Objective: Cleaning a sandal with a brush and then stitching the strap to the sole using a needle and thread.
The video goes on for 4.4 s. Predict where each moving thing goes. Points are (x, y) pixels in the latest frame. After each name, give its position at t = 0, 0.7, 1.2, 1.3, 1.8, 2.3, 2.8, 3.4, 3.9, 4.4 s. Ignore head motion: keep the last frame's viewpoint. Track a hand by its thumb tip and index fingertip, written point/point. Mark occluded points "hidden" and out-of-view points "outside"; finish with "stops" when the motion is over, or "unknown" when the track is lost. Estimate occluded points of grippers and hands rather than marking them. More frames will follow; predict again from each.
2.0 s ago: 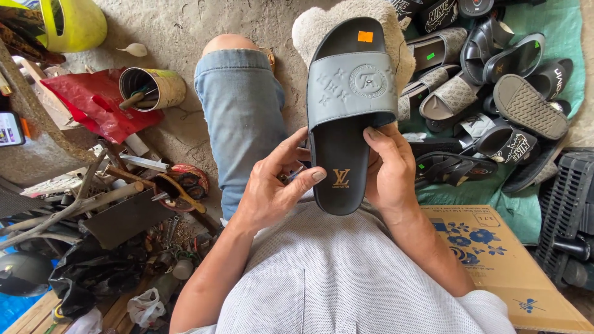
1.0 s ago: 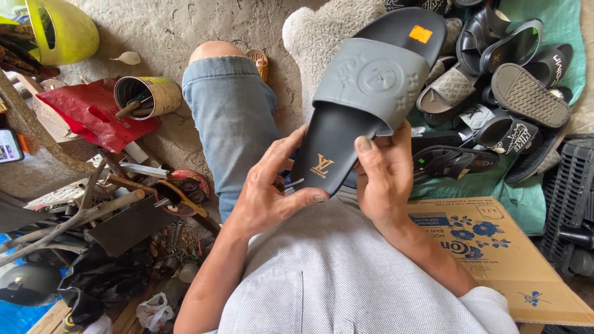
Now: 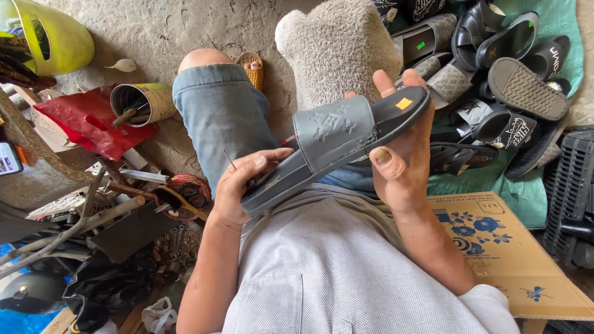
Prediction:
gray and black slide sandal: (336, 148) (332, 127) (324, 125) (323, 123) (328, 130) (326, 142) (324, 144) (319, 135) stops
stitching awl with wooden handle: (236, 169) (240, 182) (232, 180) (233, 179) (237, 180) stops
left hand: (259, 163)/(286, 154) (221, 154)/(273, 138) (203, 151)/(260, 131) (201, 153)/(259, 130) (233, 167)/(261, 142) (247, 179)/(257, 143) (248, 180)/(256, 146) (234, 169)/(253, 137) (230, 165)/(250, 134) (231, 163)/(249, 132)
right hand: (371, 154)/(411, 78) (380, 130)/(411, 81) (391, 116)/(398, 87) (393, 115)/(400, 87) (402, 127)/(407, 89) (397, 155)/(394, 135) (379, 157)/(378, 139) (378, 138)/(380, 120) (374, 137)/(378, 120) (373, 137)/(376, 120)

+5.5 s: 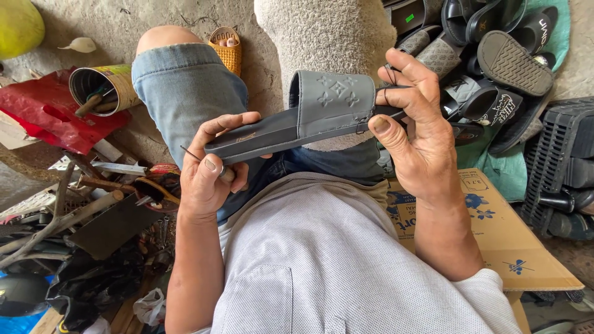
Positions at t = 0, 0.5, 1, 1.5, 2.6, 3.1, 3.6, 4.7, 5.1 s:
gray and black slide sandal: (311, 122) (309, 121) (311, 118) (311, 120) (322, 132) (324, 112) (333, 104) (341, 104) (339, 105)
stitching awl with wooden handle: (225, 173) (225, 170) (227, 169) (228, 169) (227, 175) (228, 167) (235, 144) (238, 152) (238, 152)
left hand: (214, 157)/(235, 117) (216, 155)/(236, 116) (216, 153)/(237, 116) (217, 153)/(238, 118) (226, 153)/(237, 131) (234, 150)/(233, 91) (245, 129)/(234, 60) (236, 123)/(257, 86) (241, 123)/(258, 85)
right hand: (370, 122)/(372, 104) (372, 119)/(370, 100) (372, 118)/(372, 99) (371, 116)/(370, 101) (398, 83)/(393, 76) (428, 95)/(433, 50) (421, 109)/(446, 54) (371, 145)/(436, 94) (371, 144)/(425, 98)

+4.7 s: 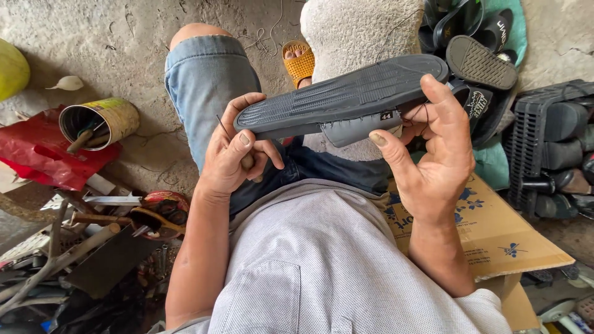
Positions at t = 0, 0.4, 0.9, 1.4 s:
right hand: (373, 136)/(427, 81) (372, 136)/(417, 87) (372, 138)/(413, 93) (370, 138)/(411, 95)

